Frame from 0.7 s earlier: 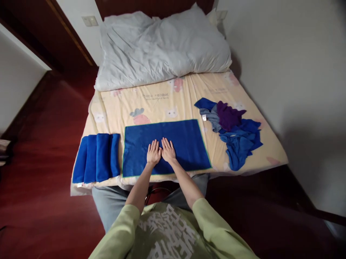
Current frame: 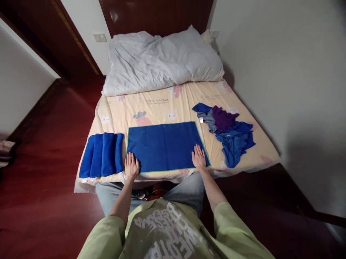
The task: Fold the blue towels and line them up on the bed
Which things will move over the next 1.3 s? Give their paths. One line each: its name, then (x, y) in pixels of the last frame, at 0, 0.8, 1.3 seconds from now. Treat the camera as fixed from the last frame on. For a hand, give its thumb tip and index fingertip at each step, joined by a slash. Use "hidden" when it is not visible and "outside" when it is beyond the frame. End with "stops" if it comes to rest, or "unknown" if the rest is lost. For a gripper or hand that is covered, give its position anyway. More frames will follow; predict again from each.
left hand: (137, 159)/(132, 153) (137, 182)/(132, 172) (137, 184)/(132, 173)
right hand: (193, 152)/(195, 146) (195, 166)/(200, 159) (185, 140)/(187, 135)

